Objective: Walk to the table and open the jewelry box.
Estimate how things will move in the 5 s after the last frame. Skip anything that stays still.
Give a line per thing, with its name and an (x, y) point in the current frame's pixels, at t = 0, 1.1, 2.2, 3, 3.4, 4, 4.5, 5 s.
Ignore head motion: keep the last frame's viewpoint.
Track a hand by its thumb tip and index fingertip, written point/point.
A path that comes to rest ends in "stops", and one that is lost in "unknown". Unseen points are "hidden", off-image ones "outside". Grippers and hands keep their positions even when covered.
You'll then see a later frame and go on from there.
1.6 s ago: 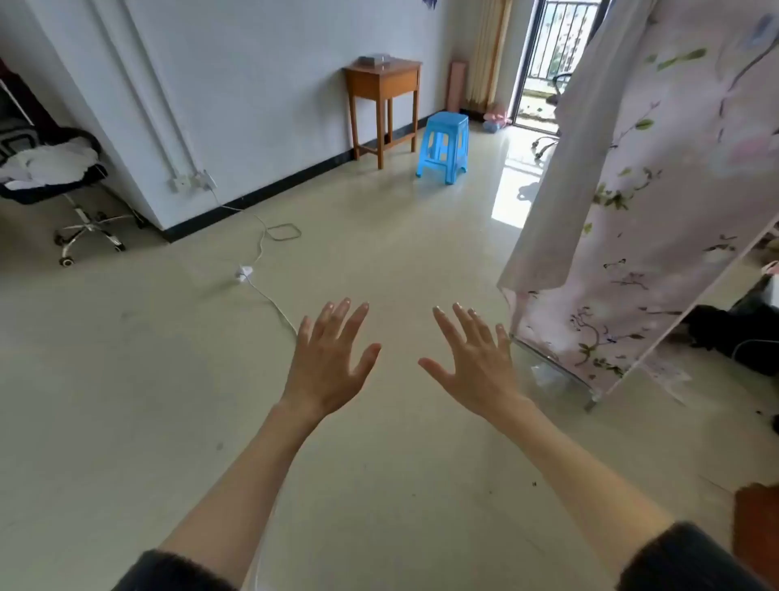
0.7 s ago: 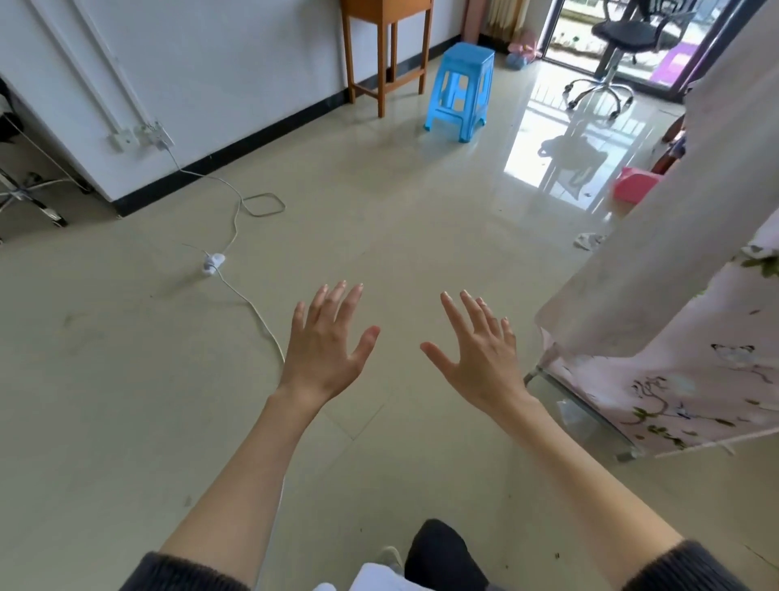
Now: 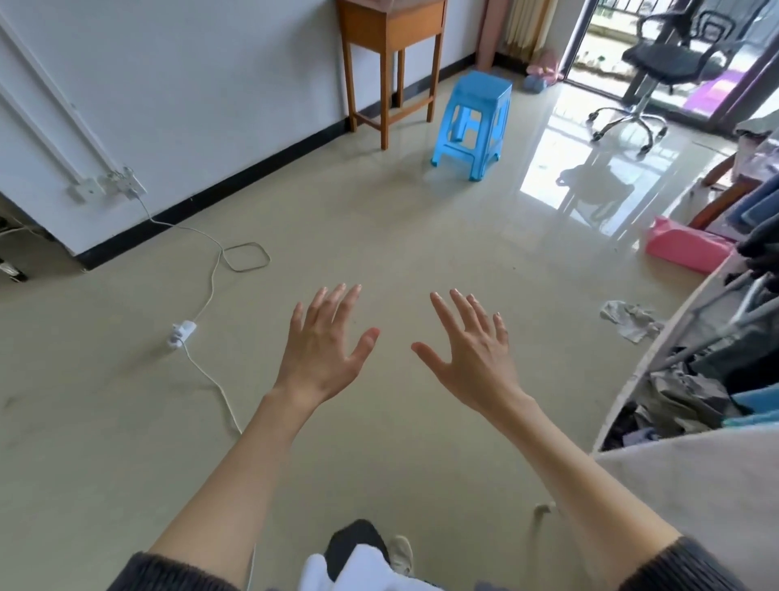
left hand: (372, 327)/(354, 281) (379, 85)/(371, 70) outside outside outside outside outside outside
right hand: (415, 341)/(436, 290) (394, 96)/(406, 78) outside outside outside outside outside outside

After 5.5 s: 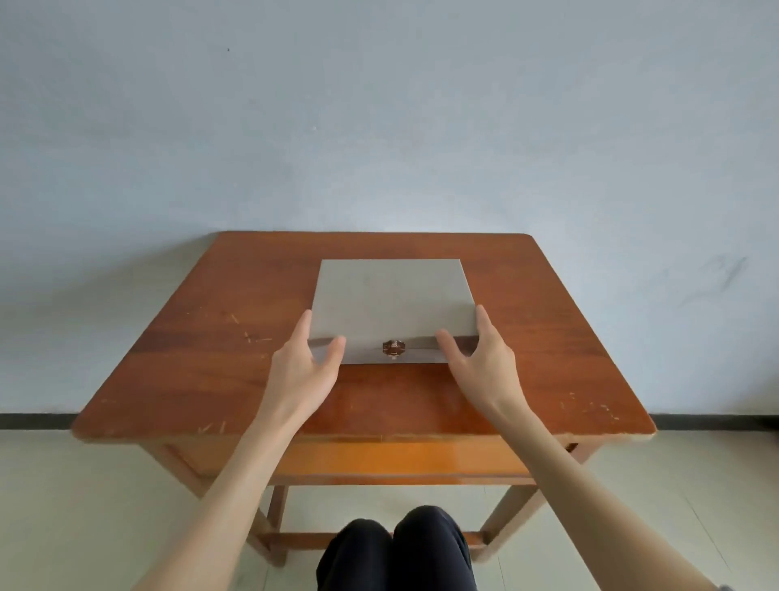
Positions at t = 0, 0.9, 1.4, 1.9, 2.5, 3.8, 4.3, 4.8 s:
gray jewelry box: (393, 310) (394, 320) (395, 322) (396, 323) (395, 302) (390, 250) (390, 246) (386, 242)
left hand: (342, 333)/(309, 300) (396, 383)/(373, 342) (381, 348)/(377, 342) (325, 360)/(307, 328) (333, 257)/(297, 207) (337, 178)/(325, 141) (339, 178)/(324, 140) (332, 185)/(322, 155)
right hand: (438, 329)/(469, 299) (438, 349)/(465, 319) (442, 350)/(467, 319) (452, 346)/(481, 322) (465, 244)/(482, 200) (435, 165)/(452, 141) (439, 163)/(456, 141) (427, 175)/(437, 155)

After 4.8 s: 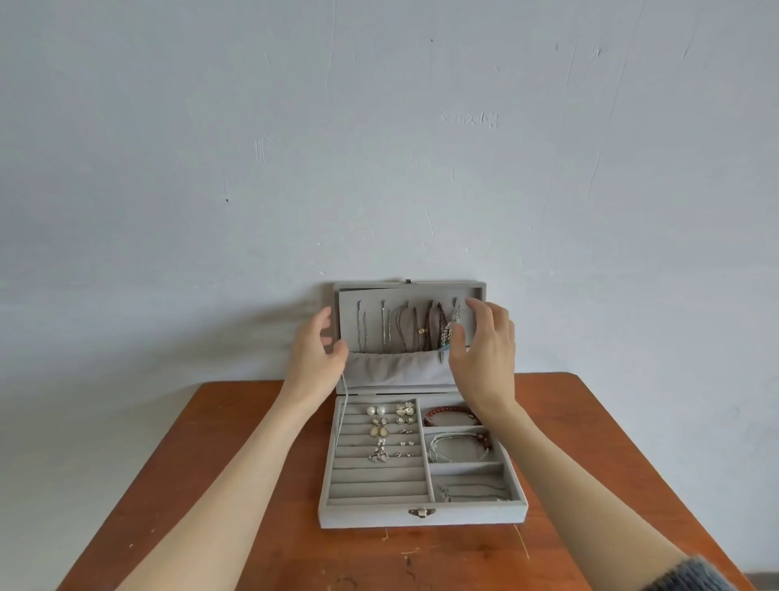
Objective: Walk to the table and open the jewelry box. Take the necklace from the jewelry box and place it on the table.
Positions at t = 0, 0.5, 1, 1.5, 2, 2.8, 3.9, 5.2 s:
thin silver chain necklace: (362, 325) (362, 325) (361, 324) (341, 301) (329, 335) (341, 341) (314, 373) (227, 389)
left hand: (342, 338)/(330, 301) (336, 344)/(339, 308) (330, 345)/(337, 306) (337, 317)/(328, 284) (336, 312)/(344, 306) (338, 356)/(345, 361) (279, 363)/(290, 376) (214, 377)/(209, 387)
right hand: (458, 324)/(467, 299) (366, 317)/(372, 318) (377, 304)/(376, 310) (356, 267)/(355, 276) (339, 295)/(339, 303) (370, 310)/(366, 317) (364, 363)/(355, 362) (264, 378)/(264, 384)

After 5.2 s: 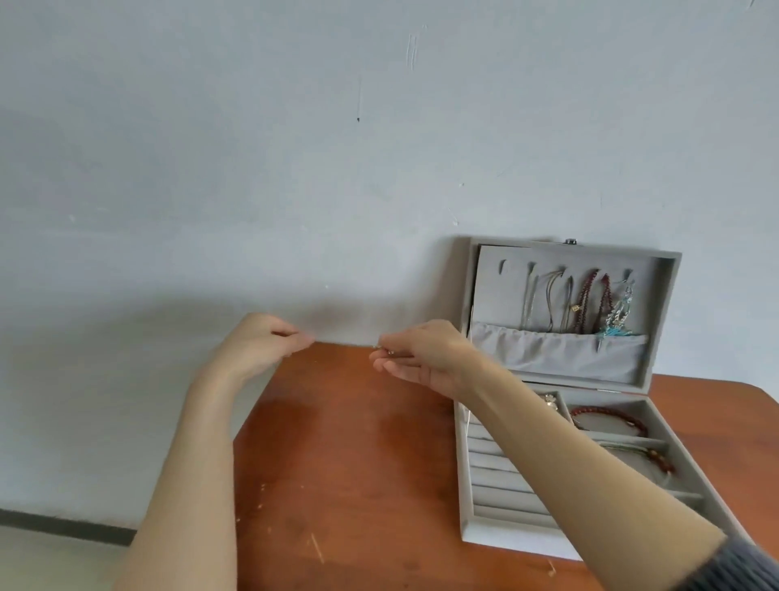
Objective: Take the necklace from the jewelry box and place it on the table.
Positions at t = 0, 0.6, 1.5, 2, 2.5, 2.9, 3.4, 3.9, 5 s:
thin silver chain necklace: (343, 351) (355, 360) (355, 360) (366, 355) (362, 350) stops
silver chain necklace with pendant: (529, 296) (529, 296) (529, 296) (529, 296) (529, 296) (529, 296) (529, 296) (547, 274) (542, 239)
left hand: (316, 335)/(310, 346) (319, 342)/(319, 352) (319, 345)/(319, 349) (319, 337)/(319, 343) (353, 321)/(353, 323) (477, 312)/(485, 308) (508, 292)/(505, 284) (520, 282)/(520, 275) (516, 220)/(525, 220)
right hand: (377, 343)/(376, 350) (402, 359)/(401, 362) (361, 389)/(390, 354) (375, 386)/(414, 354) (397, 361)/(406, 353) (523, 329)/(514, 323) (538, 289)/(541, 290) (575, 262)/(569, 276) (547, 259)/(548, 270)

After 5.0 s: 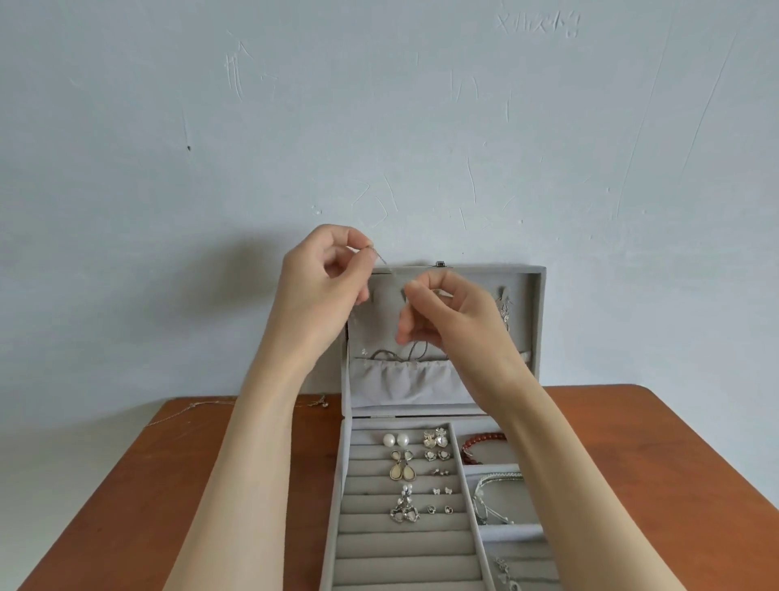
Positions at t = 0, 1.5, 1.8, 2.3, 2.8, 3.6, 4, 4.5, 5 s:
silver chain necklace with pendant: (388, 267) (235, 420) (246, 422) (240, 426) (244, 419) (223, 419) stops
brown cord necklace with pendant: (408, 352) (408, 352) (408, 352) (408, 352) (408, 352) (408, 352) (408, 352) (442, 311) (447, 289)
left hand: (369, 248)/(371, 248) (189, 411)/(182, 420) (189, 413)/(195, 413) (208, 436)/(204, 415) (204, 436)/(194, 403) (232, 402)/(230, 368) (351, 361)/(360, 344) (435, 284)/(425, 307) (448, 237)/(458, 251)
right hand: (404, 286)/(405, 298) (314, 406)/(301, 418) (316, 404)/(310, 406) (258, 449)/(291, 408) (267, 447)/(305, 398) (240, 463)/(270, 399) (426, 373)/(413, 353) (474, 298)/(462, 293) (440, 310)/(439, 333)

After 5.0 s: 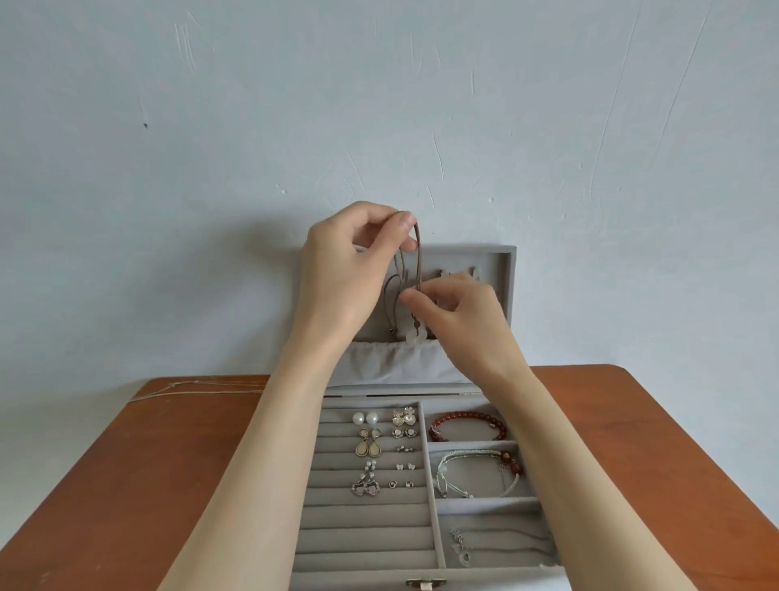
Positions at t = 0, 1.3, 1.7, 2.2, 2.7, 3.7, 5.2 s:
brown cord necklace with pendant: (409, 268) (375, 333) (161, 368) (186, 413) (195, 421) (212, 412) (195, 408)
left hand: (407, 215)/(416, 229) (357, 322)/(366, 348) (146, 344)/(122, 374) (144, 389)/(129, 407) (162, 396)/(159, 407) (159, 401)/(178, 398) (407, 306)/(411, 294)
right hand: (405, 289)/(405, 313) (411, 328)/(406, 321) (221, 376)/(223, 376) (261, 407)/(252, 410) (271, 397)/(276, 396) (209, 472)/(275, 400) (459, 306)/(452, 294)

